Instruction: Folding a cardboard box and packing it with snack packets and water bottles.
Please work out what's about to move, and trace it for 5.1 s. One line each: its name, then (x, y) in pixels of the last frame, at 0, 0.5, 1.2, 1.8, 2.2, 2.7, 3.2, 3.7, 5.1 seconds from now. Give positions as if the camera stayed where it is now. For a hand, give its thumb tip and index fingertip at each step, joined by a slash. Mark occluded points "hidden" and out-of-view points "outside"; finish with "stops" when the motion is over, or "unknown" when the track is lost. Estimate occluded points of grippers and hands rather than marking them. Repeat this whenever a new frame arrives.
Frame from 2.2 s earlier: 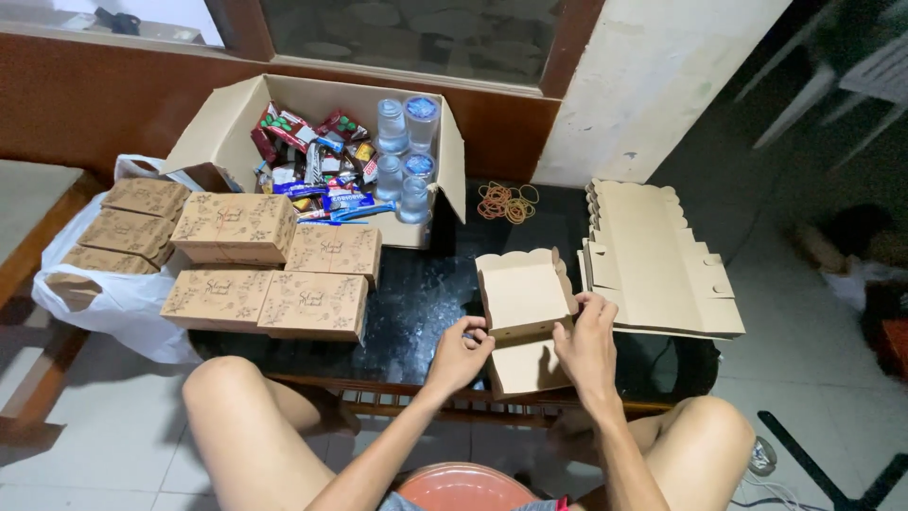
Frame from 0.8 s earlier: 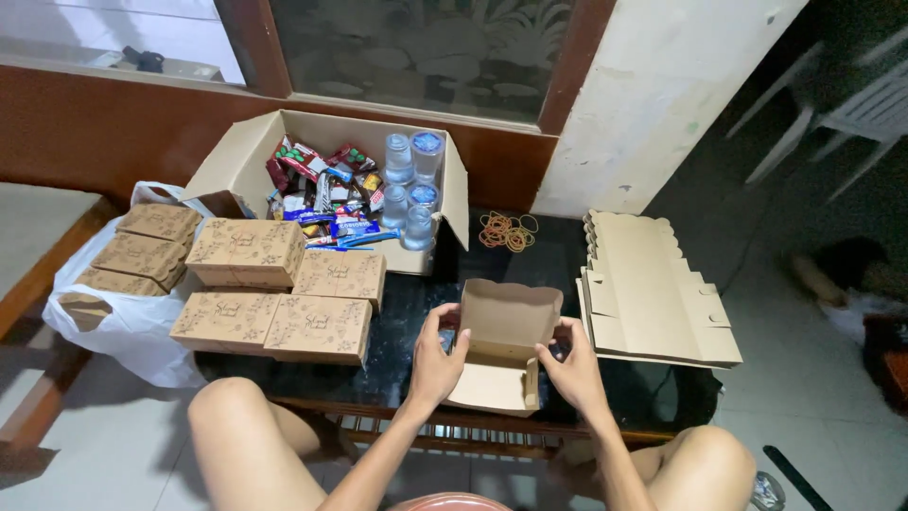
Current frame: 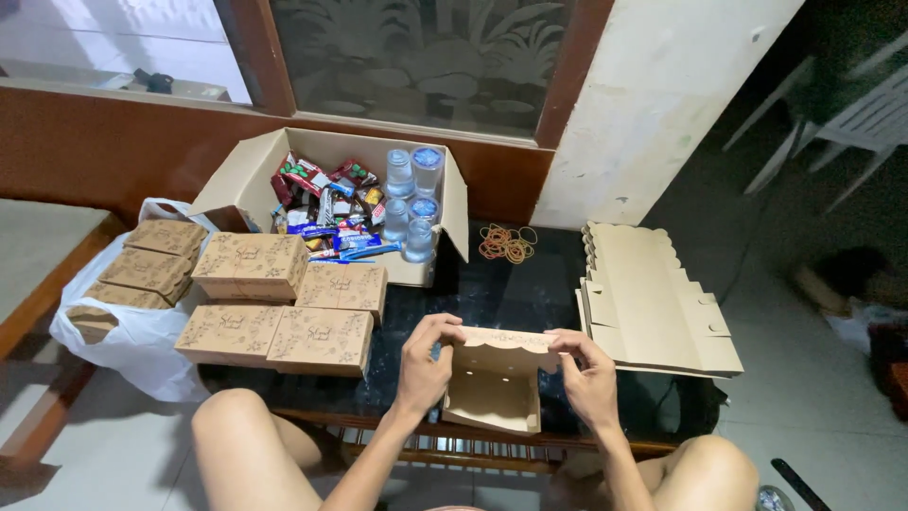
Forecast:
small kraft cardboard snack box with scalloped lid: (495, 378) (492, 379) (428, 378) (502, 379) (501, 381) (505, 382) (498, 374) stops
left hand: (445, 345)/(461, 343) (454, 341)/(464, 327) (496, 370)/(502, 364) (469, 351)/(472, 346) (490, 366)/(495, 360) (470, 356)/(476, 348) (446, 352)/(462, 335) (456, 350)/(465, 329) (476, 348)/(470, 326)
right hand: (561, 352)/(548, 348) (546, 350)/(550, 328) (503, 377)/(499, 366) (560, 356)/(555, 344) (504, 364)/(509, 358) (544, 353)/(542, 350) (567, 357)/(558, 340) (554, 356)/(558, 339) (549, 343)/(551, 333)

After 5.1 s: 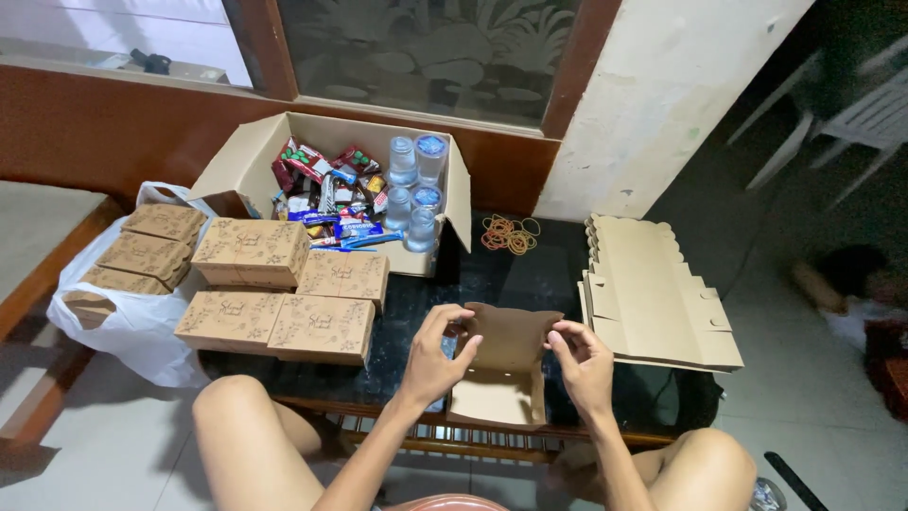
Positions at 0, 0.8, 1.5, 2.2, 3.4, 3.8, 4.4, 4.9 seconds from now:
small kraft cardboard snack box with scalloped lid: (502, 365) (450, 360) (447, 360) (483, 362) (510, 371) (512, 382) stops
left hand: (479, 338)/(473, 316) (497, 364)/(500, 350) (488, 358)/(495, 343) (451, 333)/(456, 328) (478, 342)/(478, 340) (491, 359)/(495, 360) (496, 365)/(502, 360) (483, 360)/(487, 355)
right hand: (551, 334)/(554, 324) (511, 358)/(508, 357) (503, 373)/(494, 366) (534, 345)/(526, 337) (562, 334)/(564, 311) (506, 369)/(505, 355) (510, 362)/(508, 359) (514, 361)/(512, 355)

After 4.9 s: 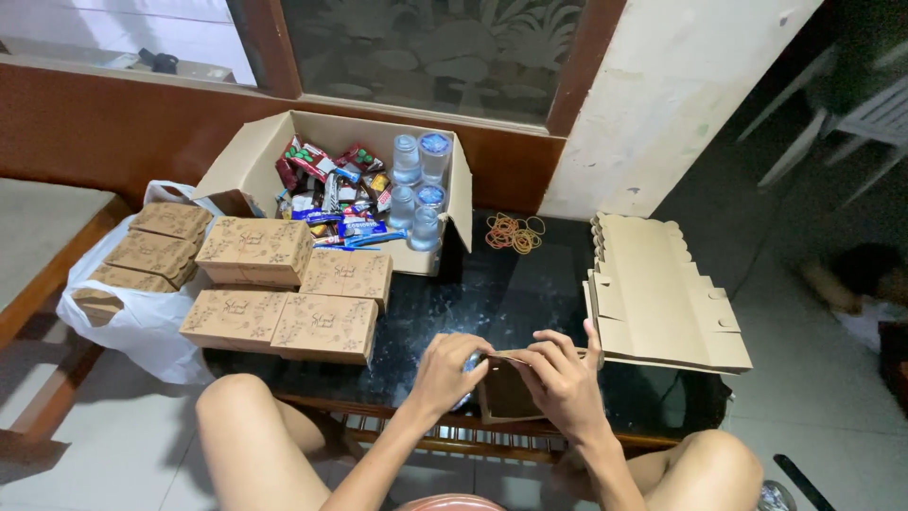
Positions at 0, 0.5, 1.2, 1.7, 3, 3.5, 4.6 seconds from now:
small kraft cardboard snack box with scalloped lid: (518, 383) (518, 375) (517, 359) (509, 361) (493, 365) (459, 355) (447, 341)
left hand: (486, 361)/(490, 356) (485, 355)/(490, 346) (484, 344)/(483, 322) (468, 340)/(473, 307) (450, 330)/(455, 323) (506, 366)/(504, 359) (499, 357)/(502, 355)
right hand: (518, 363)/(515, 357) (548, 348)/(550, 340) (563, 340)/(560, 328) (568, 346)/(570, 313) (550, 351)/(553, 350) (507, 366)/(518, 369) (493, 377)/(500, 375)

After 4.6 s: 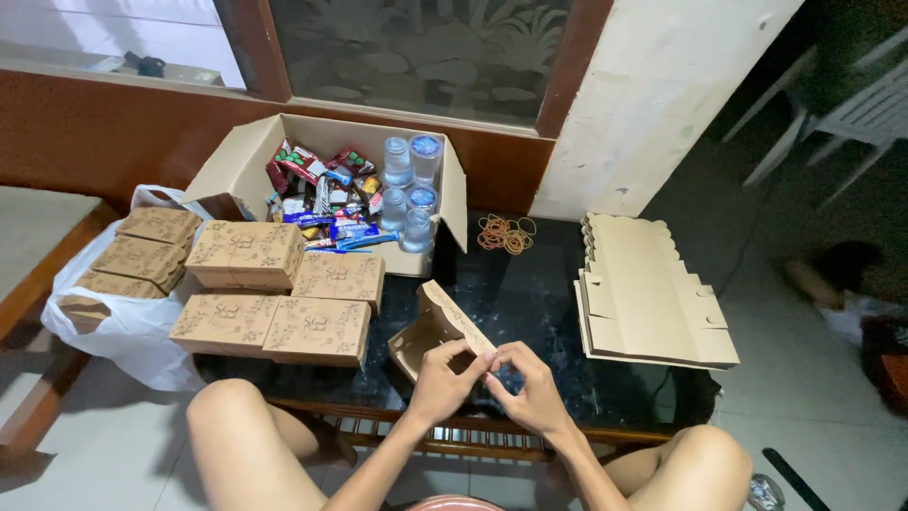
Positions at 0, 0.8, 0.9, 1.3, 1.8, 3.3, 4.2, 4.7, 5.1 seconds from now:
small kraft cardboard snack box with scalloped lid: (440, 341) (445, 338) (445, 339) (445, 336) (442, 343) (442, 348) (435, 347) (436, 349) (426, 371)
left hand: (492, 356)/(494, 354) (492, 358)/(497, 351) (491, 358)/(497, 351) (493, 358)/(492, 359) (491, 360)/(494, 351) (488, 361)/(496, 347) (481, 357)/(487, 343) (482, 352)/(472, 367) (484, 355)/(489, 349)
right hand: (486, 376)/(493, 374) (492, 369)/(498, 359) (493, 369)/(500, 358) (505, 362)/(502, 356) (506, 359)/(500, 360) (501, 362)/(499, 359) (490, 366)/(492, 350) stops

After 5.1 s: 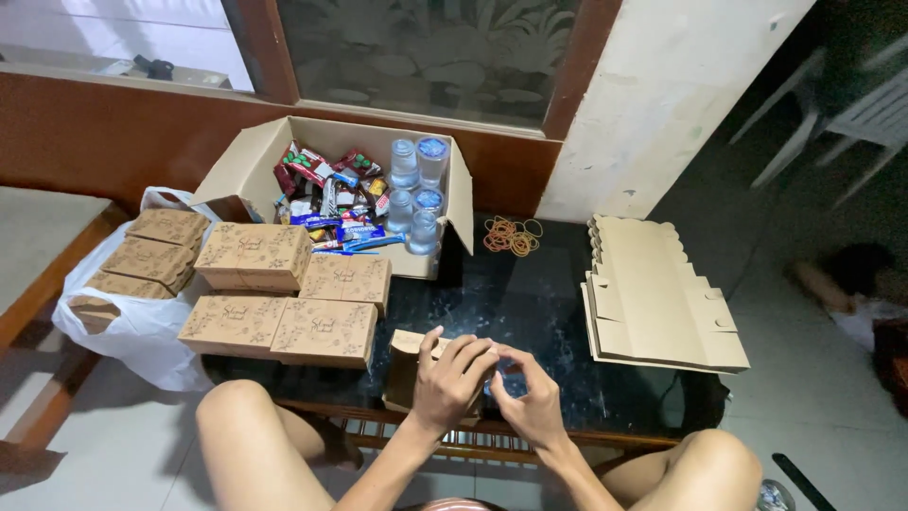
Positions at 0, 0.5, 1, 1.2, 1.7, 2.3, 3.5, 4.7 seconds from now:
small kraft cardboard snack box with scalloped lid: (433, 373) (444, 377) (504, 368) (518, 360) (536, 369) (541, 370) stops
left hand: (491, 357)/(495, 352) (492, 361)/(496, 355) (488, 352)/(478, 339) (487, 360)/(494, 337) (496, 371)/(490, 355) (496, 365)/(498, 357) (495, 360)/(496, 357) (499, 367)/(500, 363)
right hand: (494, 375)/(497, 351) (510, 364)/(515, 374) (561, 341)/(563, 347) (563, 332)/(569, 345) (499, 364)/(495, 348) (506, 361)/(501, 347) (506, 365)/(501, 354) (510, 364)/(504, 354)

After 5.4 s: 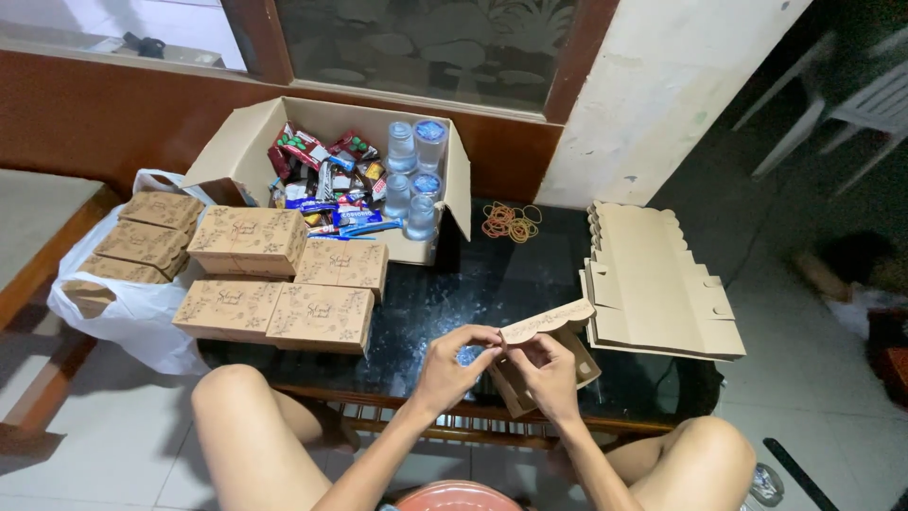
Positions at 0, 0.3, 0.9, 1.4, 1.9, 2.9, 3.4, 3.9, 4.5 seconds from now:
small kraft cardboard snack box with scalloped lid: (546, 355) (538, 334) (532, 329) (514, 326) (519, 344) (497, 352) (497, 341) (497, 344) (492, 337)
left hand: (498, 350)/(501, 341) (497, 351)/(501, 325) (500, 356)/(504, 321) (482, 333)/(434, 290) (479, 354)/(484, 323) (451, 343)/(457, 324) (457, 335)/(457, 317) stops
right hand: (508, 347)/(507, 337) (496, 364)/(496, 333) (498, 367)/(498, 367) (504, 358)/(495, 332) (502, 354)/(497, 342) (530, 342)/(533, 332) (532, 338)/(535, 325) (533, 346)/(531, 326) (529, 340)/(534, 322)

